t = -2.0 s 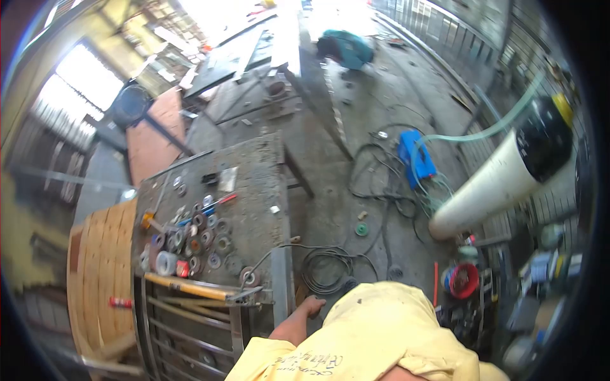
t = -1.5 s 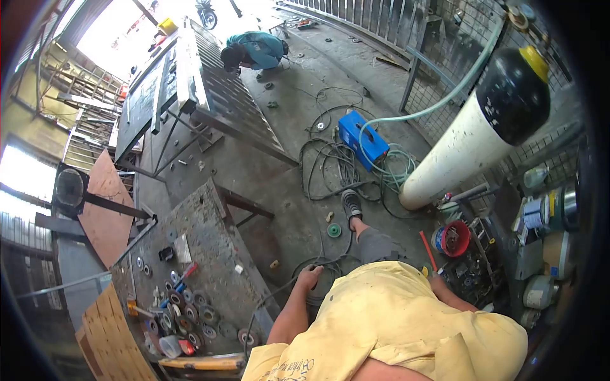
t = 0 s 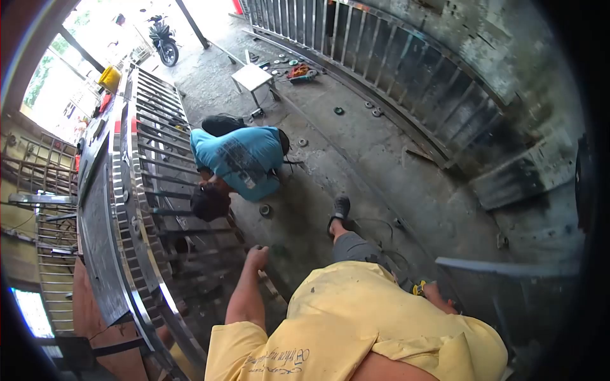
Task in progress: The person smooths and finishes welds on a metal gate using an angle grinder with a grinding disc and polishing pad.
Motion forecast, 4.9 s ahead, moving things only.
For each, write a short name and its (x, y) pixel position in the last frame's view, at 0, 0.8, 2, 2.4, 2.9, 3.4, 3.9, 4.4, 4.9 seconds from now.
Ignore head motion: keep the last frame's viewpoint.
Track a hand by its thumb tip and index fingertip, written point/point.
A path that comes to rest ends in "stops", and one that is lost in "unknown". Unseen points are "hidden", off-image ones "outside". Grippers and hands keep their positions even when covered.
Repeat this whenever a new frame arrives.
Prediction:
green cutting disc with yellow label: (419, 289) (376, 117) (321, 31) (320, 42) (305, 48) (301, 41) (308, 45) (300, 30) (283, 44)
teal angle grinder with polishing pad: (303, 77) (303, 77) (303, 77) (303, 77) (303, 77) (303, 77) (306, 78) (294, 49) (285, 50)
small reddish-gray abrasive disc: (259, 248) hidden hidden hidden hidden hidden (301, 40) hidden hidden
left hand: (268, 248)/(267, 253) (269, 109)/(265, 115) (289, 12)/(288, 13) (291, 58)/(293, 58) (298, 72)/(300, 70) (295, 73)/(295, 74) (303, 82)/(304, 81) (289, 51)/(296, 53) (280, 52)/(289, 47)
right hand: (424, 284)/(430, 278) (377, 108)/(378, 114) (324, 29)/(324, 34) (319, 41)/(319, 44) (303, 48)/(305, 49) (299, 42)/(300, 43) (307, 44)/(309, 45) (297, 31)/(301, 31) (281, 45)/(283, 45)

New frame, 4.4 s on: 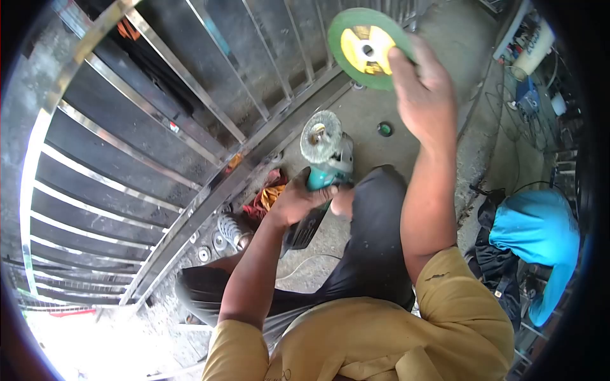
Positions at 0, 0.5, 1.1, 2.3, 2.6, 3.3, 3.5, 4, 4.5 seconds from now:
green cutting disc with yellow label: (368, 49) (455, 165) (412, 150) (336, 188) (342, 185) (336, 177) (323, 177) (304, 196) (303, 196)
teal angle grinder with polishing pad: (321, 176) (339, 210) (312, 205) (296, 211) (295, 212) (295, 215) stops
left hand: (338, 195)/(320, 175) (339, 233)/(306, 197) (322, 220)/(284, 203) (311, 228)/(275, 210) (310, 230)/(275, 212) (309, 232)/(274, 211) (310, 232)/(271, 204) (310, 233)/(270, 207) (307, 233)/(274, 214)
right hand: (397, 56)/(391, 42) (476, 174)/(473, 162) (437, 150)/(428, 142) (365, 189)/(358, 183) (372, 189)/(365, 183) (367, 171)/(348, 167) (356, 170)/(338, 167) (325, 189)/(311, 185) (327, 186)/(314, 184)

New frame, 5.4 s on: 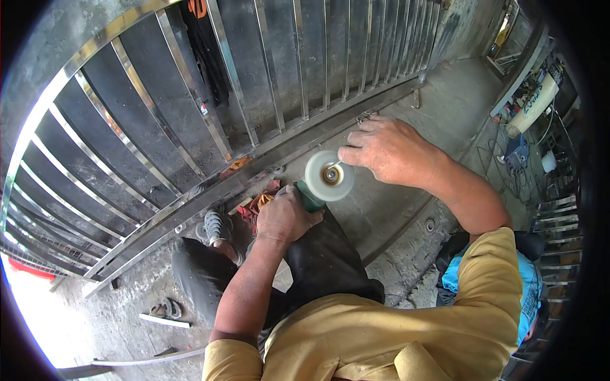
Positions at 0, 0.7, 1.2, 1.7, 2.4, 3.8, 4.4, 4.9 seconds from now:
green cutting disc with yellow label: (336, 164) (336, 168) (355, 152) (361, 156) (361, 160) (363, 147) (355, 159) (348, 169)
right hand: (360, 159)/(352, 156) (362, 163)/(351, 161) (373, 151)/(370, 145) (376, 158)/(378, 150) (374, 161)/(377, 157) (379, 151)/(373, 148) (365, 159)/(360, 155) (363, 170)/(360, 165)

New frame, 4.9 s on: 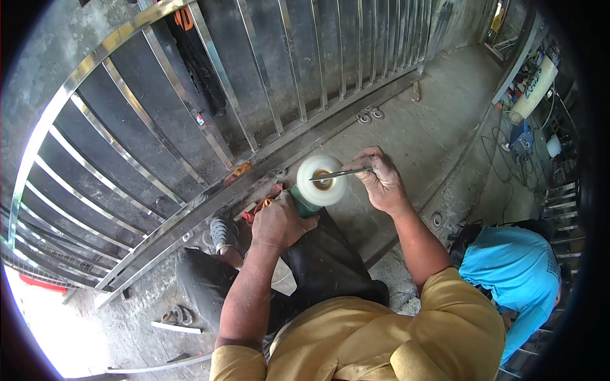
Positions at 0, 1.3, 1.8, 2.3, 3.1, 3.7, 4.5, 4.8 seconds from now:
green cutting disc with yellow label: (340, 173) (350, 173) (348, 169) (357, 157) (356, 163) (363, 166) (365, 177) (366, 180)
right hand: (356, 173)/(352, 168) (364, 174)/(363, 169) (363, 171)/(362, 167) (372, 164)/(368, 161) (370, 170)/(367, 170) (375, 176)/(372, 174) (375, 187)/(374, 184) (377, 192)/(375, 189)

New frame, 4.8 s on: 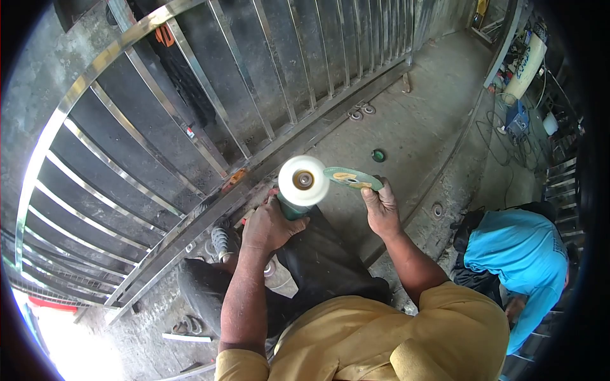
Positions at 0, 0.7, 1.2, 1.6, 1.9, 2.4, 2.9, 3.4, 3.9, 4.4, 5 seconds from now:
green cutting disc with yellow label: (354, 178) (350, 194) (334, 173) (329, 176) (334, 180) (329, 182) (328, 185) stops
right hand: (365, 189)/(364, 186) (359, 203)/(360, 194) (350, 181)/(351, 178) (345, 182)/(343, 176) (344, 185)/(341, 178) (344, 188)/(341, 180) (344, 191)/(341, 183) (344, 195)/(341, 186) stops

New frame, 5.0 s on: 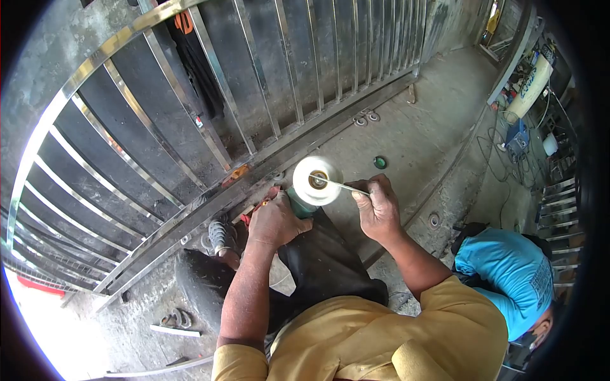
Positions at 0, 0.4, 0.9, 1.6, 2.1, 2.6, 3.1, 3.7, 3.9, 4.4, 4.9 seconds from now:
green cutting disc with yellow label: (340, 185) (349, 173) (374, 157) hidden hidden hidden hidden hidden hidden hidden (314, 132)
teal angle grinder with polishing pad: (303, 201) (301, 200) (302, 199) (294, 203) (279, 209) (298, 193) (343, 157) (298, 173) (306, 174) (274, 184) (265, 182)
green polishing compound bar: hidden hidden hidden (214, 308) (214, 308) (214, 308) (214, 308) (214, 308) (214, 308) (214, 300) (133, 221)
left hand: (310, 223)/(284, 203) (309, 222)/(283, 198) (309, 220)/(283, 201) (287, 219)/(289, 197) (283, 228)/(268, 222) (307, 231)/(302, 224) (282, 257)/(275, 260) (126, 225)/(123, 225) (177, 297)/(177, 301) (216, 301)/(208, 305) (118, 220)/(127, 207)
right hand: (354, 193)/(353, 185) (366, 184)/(364, 181) (388, 167)/(383, 166) (317, 180)/(304, 179) (282, 195)/(271, 203) (292, 175)/(297, 168) (340, 137)/(337, 141) (287, 160)/(291, 162) (296, 163)/(301, 164) (264, 184)/(273, 167) (254, 179)/(260, 154)

